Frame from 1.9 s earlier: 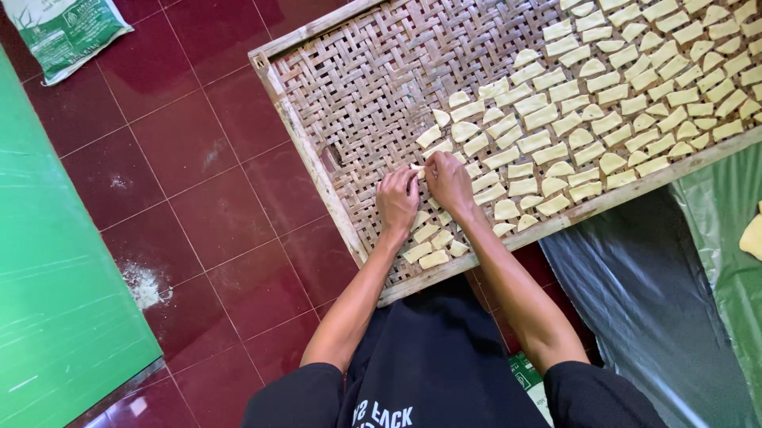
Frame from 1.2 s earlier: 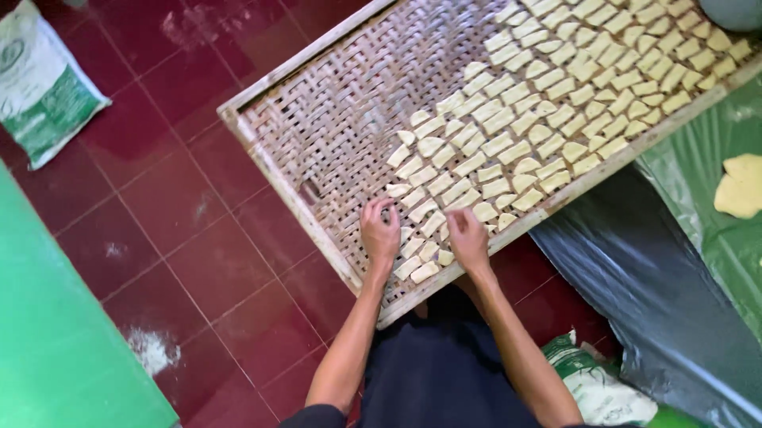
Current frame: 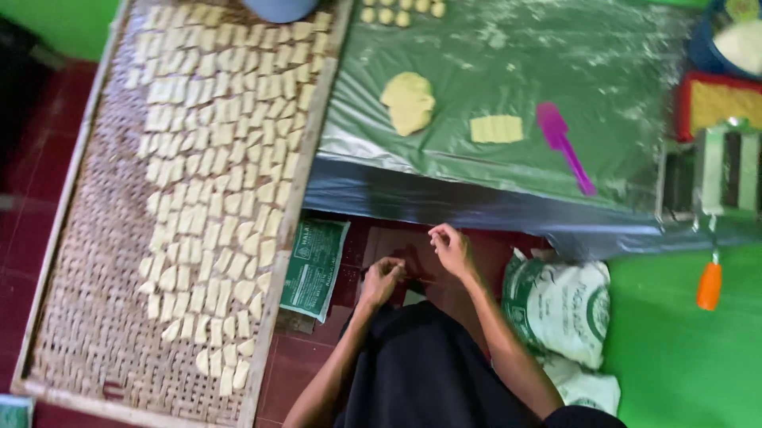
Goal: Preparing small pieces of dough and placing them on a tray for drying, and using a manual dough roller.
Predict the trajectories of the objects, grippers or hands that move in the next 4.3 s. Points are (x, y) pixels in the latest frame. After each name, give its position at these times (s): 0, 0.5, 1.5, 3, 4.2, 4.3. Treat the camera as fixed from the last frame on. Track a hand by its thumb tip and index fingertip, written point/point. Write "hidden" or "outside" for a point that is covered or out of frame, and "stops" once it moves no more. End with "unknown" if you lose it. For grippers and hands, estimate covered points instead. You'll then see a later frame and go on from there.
small dough strip: (514, 128) (514, 128) (514, 128) (535, 114) (300, 312) (267, 319)
small dough strip: (477, 130) (477, 130) (477, 130) (491, 110) (315, 328) (287, 337)
left hand: (401, 267)/(404, 266) (479, 168)/(483, 163) (493, 121)/(490, 118) (501, 98)/(500, 94) (300, 323)/(299, 321) (268, 333)/(268, 332)
right hand: (435, 238)/(430, 236) (502, 191)/(500, 188) (531, 131)/(532, 117) (551, 109)/(553, 105) (294, 304)/(291, 296) (259, 313)/(255, 306)

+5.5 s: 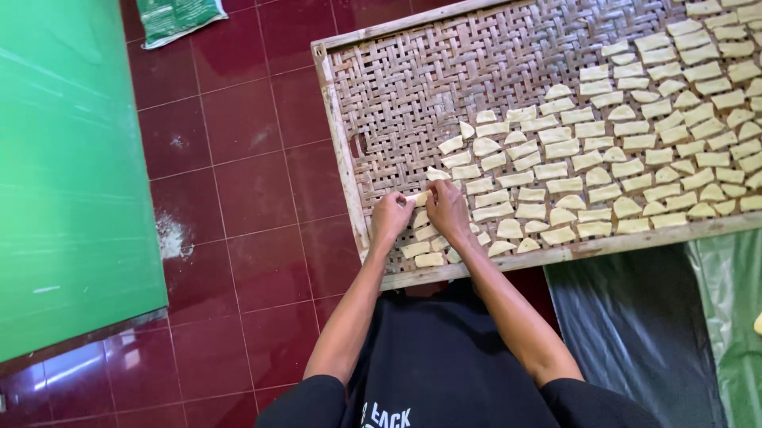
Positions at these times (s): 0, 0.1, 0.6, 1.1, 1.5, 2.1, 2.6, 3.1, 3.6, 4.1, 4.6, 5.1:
small dough strip: hidden hidden (405, 223) (398, 244) (397, 243) (400, 242) (405, 242) (403, 243) (386, 248) stops
left hand: (413, 204)/(407, 206) (412, 204)/(405, 207) (403, 219)/(397, 206) (390, 248)/(385, 235) (380, 254)/(387, 246) (393, 243)/(394, 231) (399, 247)/(397, 236) (398, 249)/(393, 237) (390, 251)/(391, 246) (433, 282)/(436, 281) (509, 390)/(506, 387) outside
right hand: (432, 199)/(429, 190) (432, 198)/(430, 186) (418, 232)/(414, 226) (406, 245)/(408, 241) (403, 243)/(404, 236) (407, 241)/(406, 235) (415, 241)/(415, 238) (417, 241)/(417, 238) (425, 244)/(425, 241) (468, 299)/(467, 292) (517, 409)/(514, 401) outside

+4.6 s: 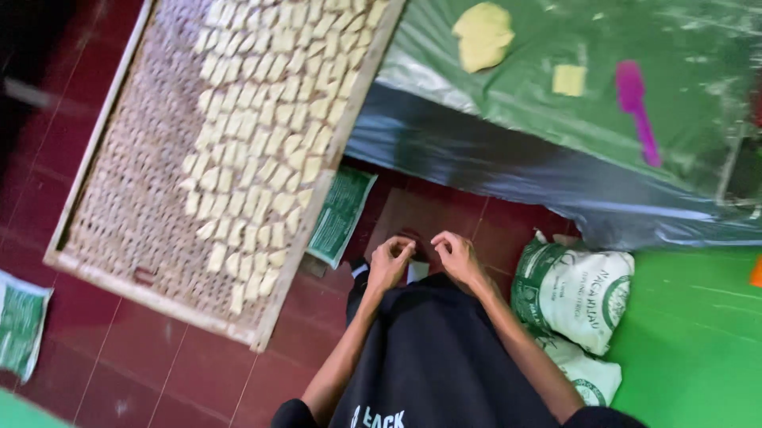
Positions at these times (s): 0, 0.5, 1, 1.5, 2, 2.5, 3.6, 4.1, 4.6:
small dough strip: (561, 80) (561, 80) (561, 80) (561, 80) (561, 80) (579, 81) (508, 178) (518, 183) (541, 173)
small dough strip: (576, 81) (576, 81) (576, 81) (576, 81) (576, 81) (576, 81) (572, 96) (582, 92) (608, 71)
left hand: (411, 246)/(413, 247) (490, 218)/(489, 220) (594, 96)/(594, 96) (586, 68)/(588, 63) (583, 72)/(579, 66) (597, 65)/(590, 64) (514, 166)/(511, 162) (523, 171)/(522, 167) (548, 159)/(547, 155)
right hand: (440, 246)/(433, 244) (514, 238)/(508, 231) (610, 128)/(606, 123) (616, 73)/(620, 60) (602, 73)/(608, 65) (604, 73)/(605, 74) (580, 89)/(591, 80) (587, 80)/(595, 73) (616, 63)/(624, 53)

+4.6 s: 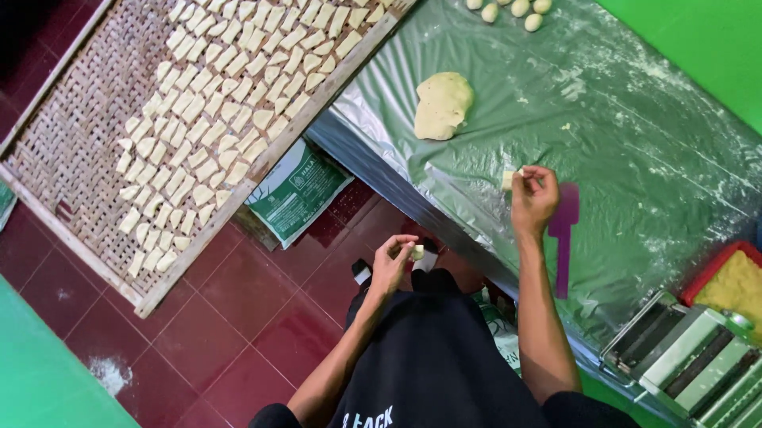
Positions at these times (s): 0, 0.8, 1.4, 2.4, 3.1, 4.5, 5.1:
small dough strip: (417, 252) (332, 272) hidden hidden hidden (69, 215) (71, 209)
small dough strip: (510, 180) (320, 250) (192, 286) (59, 247) (73, 252) hidden hidden
left hand: (413, 244)/(417, 238) (325, 264)/(326, 253) (185, 293)/(187, 293) (40, 260)/(50, 261) (68, 269)/(82, 267) (57, 226)/(61, 222) (69, 231)/(70, 223)
right hand: (515, 175)/(526, 168) (317, 238)/(321, 233) (202, 277)/(205, 277) (84, 235)/(75, 234) (86, 243)/(74, 237) (87, 207)/(87, 203) (91, 199)/(90, 198)

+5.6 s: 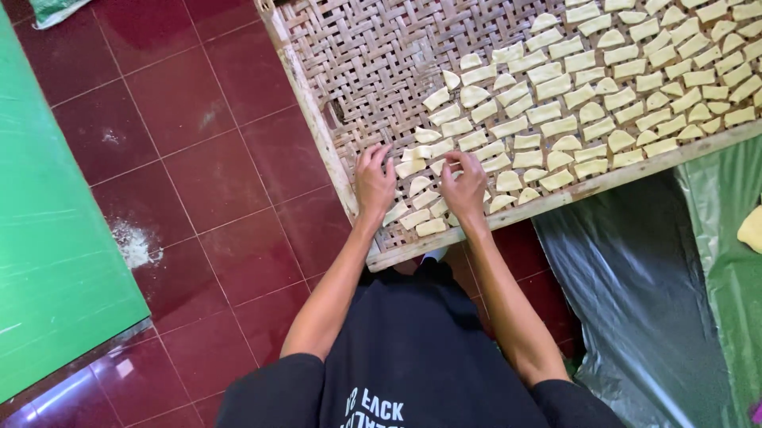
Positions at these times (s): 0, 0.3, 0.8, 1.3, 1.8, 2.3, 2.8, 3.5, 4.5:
left hand: (388, 160)/(391, 148) (408, 148)/(412, 139) (414, 153)/(411, 154) (408, 156)/(406, 155) (397, 160)/(396, 157) (397, 171)/(396, 158) (396, 174)/(393, 166) (489, 240)/(489, 239) (739, 278)/(739, 278)
right hand: (446, 164)/(444, 157) (432, 162)/(431, 148) (421, 163)/(417, 145) (415, 173)/(403, 134) (414, 164)/(405, 152) (420, 159)/(414, 149) (425, 158)/(425, 154) (528, 261)/(525, 252) (715, 297)/(719, 290)

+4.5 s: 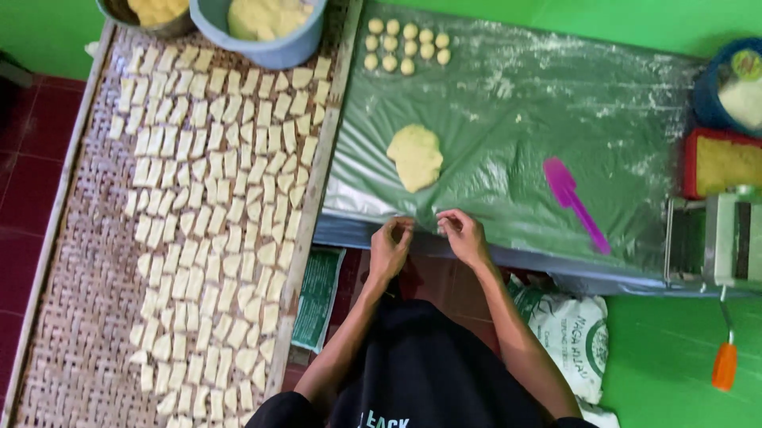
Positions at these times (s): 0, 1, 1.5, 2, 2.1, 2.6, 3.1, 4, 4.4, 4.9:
small dough ball: (407, 67) (407, 67) (415, 66) (428, 87) (436, 101) (443, 150) (444, 169) (430, 205) (427, 213) (433, 220)
left hand: (409, 230)/(412, 226) (430, 112)/(429, 111) (429, 114)/(428, 114) (429, 107)/(427, 110) (426, 106)/(426, 104) (447, 146)/(451, 158) (449, 168)/(450, 176) (441, 208)/(442, 209) (435, 218)/(437, 220) (438, 217)/(438, 221)
right hand: (443, 223)/(437, 218) (428, 86)/(431, 69) (413, 73)/(418, 54) (428, 91)/(434, 78) (435, 103)/(441, 96) (450, 149)/(449, 136) (435, 170)/(434, 149) (415, 208)/(419, 179) (419, 212)/(416, 188) (415, 223)/(424, 190)

